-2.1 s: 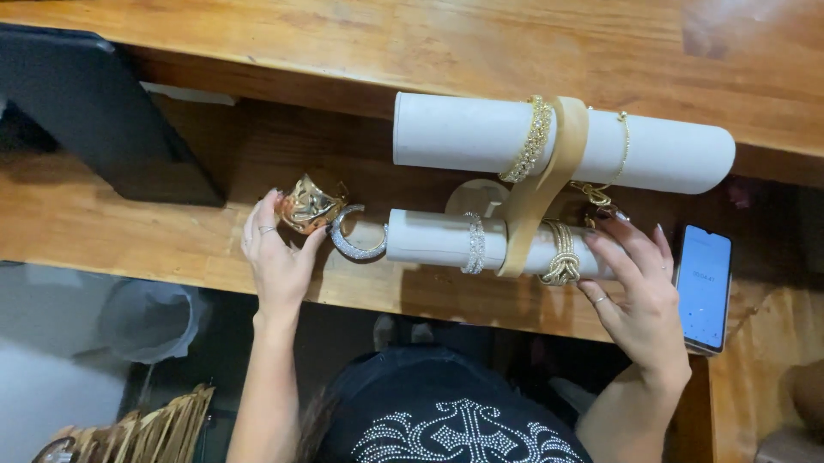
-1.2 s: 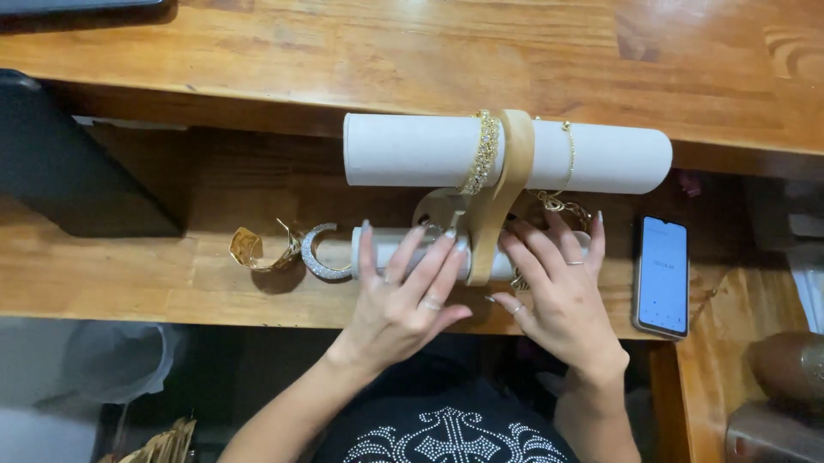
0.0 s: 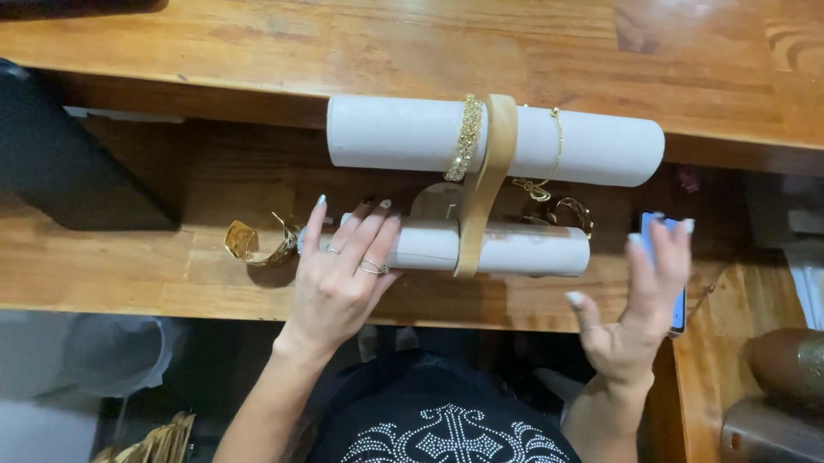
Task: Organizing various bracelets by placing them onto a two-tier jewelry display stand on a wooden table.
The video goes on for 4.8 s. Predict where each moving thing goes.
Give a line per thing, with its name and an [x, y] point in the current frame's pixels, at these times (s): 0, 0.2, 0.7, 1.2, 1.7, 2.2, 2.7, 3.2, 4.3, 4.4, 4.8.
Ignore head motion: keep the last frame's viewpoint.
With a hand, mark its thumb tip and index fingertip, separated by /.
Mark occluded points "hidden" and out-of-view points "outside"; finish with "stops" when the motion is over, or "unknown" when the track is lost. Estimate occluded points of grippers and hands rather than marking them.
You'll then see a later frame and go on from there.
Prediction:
gold crystal bead bracelet: [465, 138] [465, 138] [465, 138] [465, 138] [465, 138] [493, 147] [473, 146] [449, 146] [306, 242] [331, 248] [372, 254]
thin gold bow bracelet: [554, 152] [554, 152] [554, 152] [554, 152] [562, 199] [657, 184] [556, 216] [535, 218] stops
left hand: [396, 263]/[393, 222] [363, 257]/[360, 216] [351, 243]/[303, 210] [349, 266]/[293, 208] [480, 202]/[524, 121] [478, 186]/[502, 109] [462, 183]/[472, 104] [441, 187]/[455, 104] [323, 275]/[311, 209] [343, 284]/[333, 216] [378, 294]/[371, 227]
right hand: [576, 290]/[632, 240] [519, 281]/[529, 246] [528, 275]/[534, 245] [532, 292]/[563, 247] [545, 191]/[578, 118] [613, 195]/[688, 134] [566, 240]/[581, 211] [534, 285]/[560, 243] [534, 274]/[541, 245] stops

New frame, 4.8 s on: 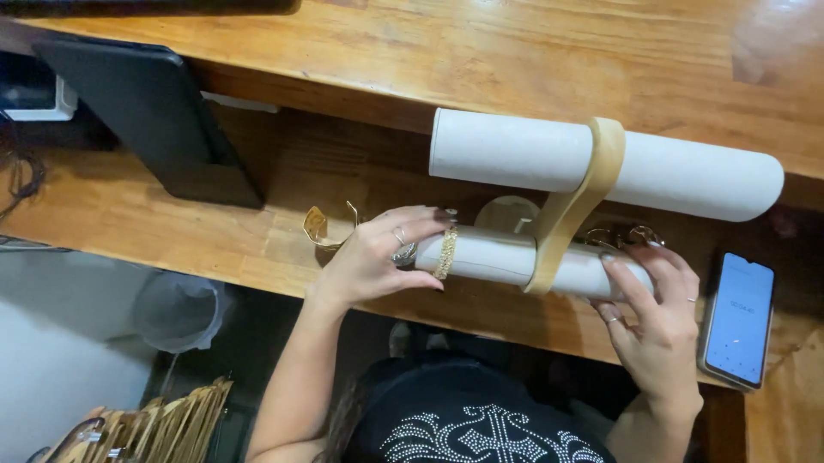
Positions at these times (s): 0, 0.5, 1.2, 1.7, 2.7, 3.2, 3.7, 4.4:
gold crystal bead bracelet: [445, 251] [503, 259] stops
gold multi-strand knot bracelet: hidden hidden [680, 282] [664, 274] [584, 279] stops
thin gold bow bracelet: [603, 238] [603, 238] hidden hidden hidden hidden [656, 259] [794, 181]
left hand: [442, 290]/[444, 225] [489, 301]/[488, 222] [450, 275]/[443, 230] [452, 274]/[443, 231] [447, 277]/[437, 221] [436, 278]/[431, 224] [438, 278]/[429, 222] [430, 273]/[429, 226]
right hand: [604, 292]/[612, 264] [659, 310]/[711, 269] [689, 286]/[676, 282] [666, 288]/[669, 270] [617, 311]/[668, 255] [654, 308]/[654, 286] [671, 278]/[671, 266] [784, 200]/[812, 204]

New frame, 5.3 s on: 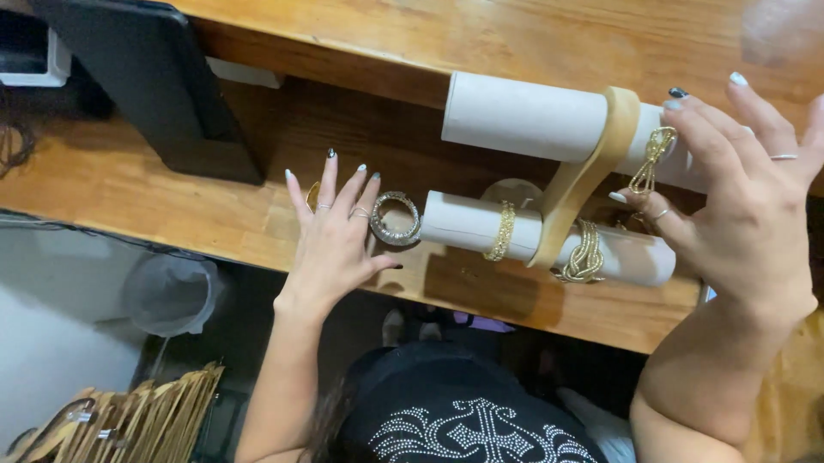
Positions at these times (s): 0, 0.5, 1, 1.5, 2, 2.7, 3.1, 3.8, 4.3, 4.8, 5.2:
rounded silver pavé open bangle: [395, 224] [395, 224] [395, 224] [395, 224] [395, 224] [395, 224] [395, 224] [377, 213] [402, 235] [416, 235] [439, 236]
silver crystal bead bracelet: [395, 216] [389, 209] [406, 115] [437, 107] [488, 118] [556, 129] [562, 139] stops
thin gold bow bracelet: [654, 154] [637, 162] stops
left hand: [404, 268]/[379, 178] [403, 223]/[380, 167] [398, 129]/[386, 81] [440, 128]/[433, 64] [496, 165]/[488, 76] [518, 173]/[562, 80] [377, 215]/[362, 186] [404, 224]/[363, 181] [393, 230]/[409, 214] [411, 225]/[413, 189] [440, 240]/[434, 195]
right hand: [627, 184]/[672, 117] [636, 226]/[737, 148] [643, 215]/[707, 146] [685, 179]/[700, 150] [694, 179]/[696, 155] [692, 179]/[711, 144] [714, 242]/[823, 211] [605, 289]/[622, 256] [607, 286]/[621, 255] stops

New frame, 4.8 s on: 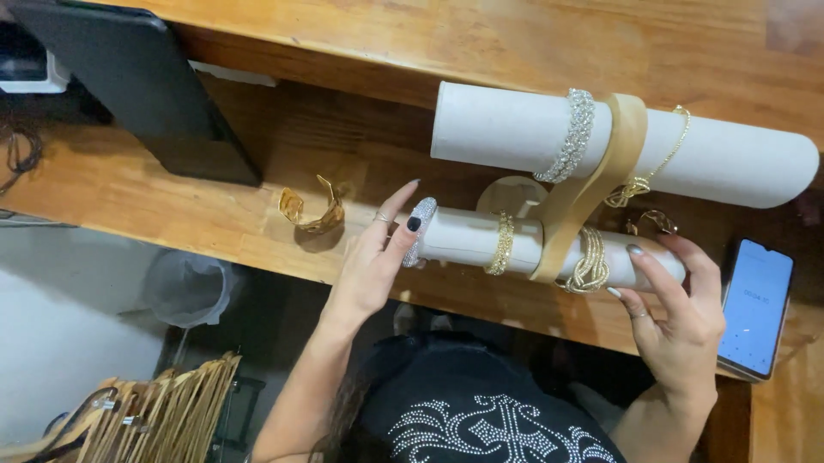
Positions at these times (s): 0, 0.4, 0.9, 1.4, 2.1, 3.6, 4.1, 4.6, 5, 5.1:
wide hammered gold cuff: [312, 208] [312, 208] [312, 208] [312, 208] [312, 208] [312, 208] [313, 204] [317, 174] [413, 119] [417, 110]
rounded silver pavé open bangle: [418, 233] [442, 234] [457, 230] stops
silver multi-row rhinestone bracelet: hidden hidden hidden hidden [683, 267] [621, 258] stops
left hand: [412, 222]/[416, 183] [443, 239]/[439, 189] [462, 224]/[424, 159] [411, 230]/[403, 182] [423, 244]/[424, 194] [419, 251]/[412, 195] [331, 212]/[279, 152] [310, 177]/[292, 138] [394, 128]/[377, 57] [397, 121]/[384, 55]
right hand: [625, 284]/[639, 254] [625, 282]/[638, 252] [625, 286]/[648, 253] [627, 286]/[644, 283] [695, 288]/[686, 285] [718, 309]/[662, 234] [738, 300]/[739, 265] [640, 269]/[661, 236] [642, 269]/[648, 243] [640, 271]/[646, 245]

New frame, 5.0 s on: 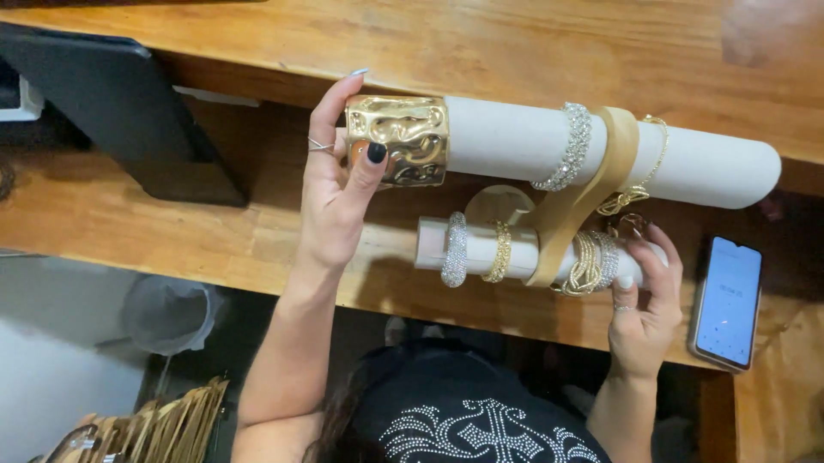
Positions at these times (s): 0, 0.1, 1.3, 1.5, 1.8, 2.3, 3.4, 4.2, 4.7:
wide hammered gold cuff: [397, 140] [400, 131] [491, 133] stops
chunky gold chain-link bracelet: [631, 228] [631, 228] [634, 231] [743, 250] [789, 172] [760, 171] [745, 175] [716, 174] [716, 174]
left hand: [378, 150]/[358, 81] [381, 143]/[365, 79] [382, 257]/[357, 199] [397, 256]/[383, 199] [411, 248]/[416, 201] [407, 248]/[416, 208] [413, 248]/[427, 206] [416, 265]/[407, 181] [455, 271]/[466, 231]
right hand: [621, 273]/[626, 247] [620, 274]/[624, 249] [634, 266]/[636, 242] [750, 263]/[759, 254] [801, 199]/[803, 195] [767, 209]/[784, 191] [685, 214]/[780, 139] [679, 259]/outside [553, 285]/[584, 236]

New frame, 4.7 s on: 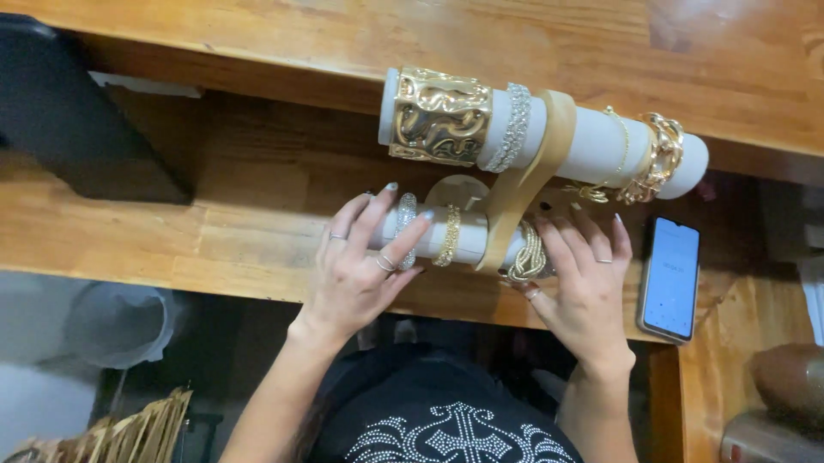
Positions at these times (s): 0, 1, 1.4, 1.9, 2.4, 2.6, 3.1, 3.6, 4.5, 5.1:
rounded silver pavé open bangle: [406, 231] [326, 226] [319, 222] [308, 218] stops
gold crystal bead bracelet: [449, 237] [449, 237] [449, 237] [449, 237] [437, 232] [438, 231] [435, 230] [343, 225] [328, 212] hidden
gold multi-strand knot bracelet: [527, 253] [527, 253] [527, 253] [527, 253] [527, 253] [527, 253] [527, 253] [527, 253] [511, 254] [609, 249]
silver multi-row rhinestone bracelet: [551, 251] [551, 251] [551, 251] [546, 256] [609, 252] [597, 245] [563, 221] hidden hidden hidden
left hand: [415, 262]/[422, 220] [346, 250]/[310, 196] [337, 246]/[296, 196] [445, 269]/[461, 211] [429, 262]/[443, 214] [433, 265]/[447, 210] [435, 254]/[444, 213] [374, 242]/[342, 199] [410, 265]/[387, 195] [407, 251]/[397, 201]
right hand: [511, 271]/[537, 221] [529, 270]/[547, 222] [525, 268]/[549, 224] [531, 263]/[548, 223] [565, 270]/[610, 228] [554, 265]/[578, 230] [568, 293]/[629, 255] [536, 268]/[540, 231] [477, 276]/[518, 218] [556, 270]/[613, 223]

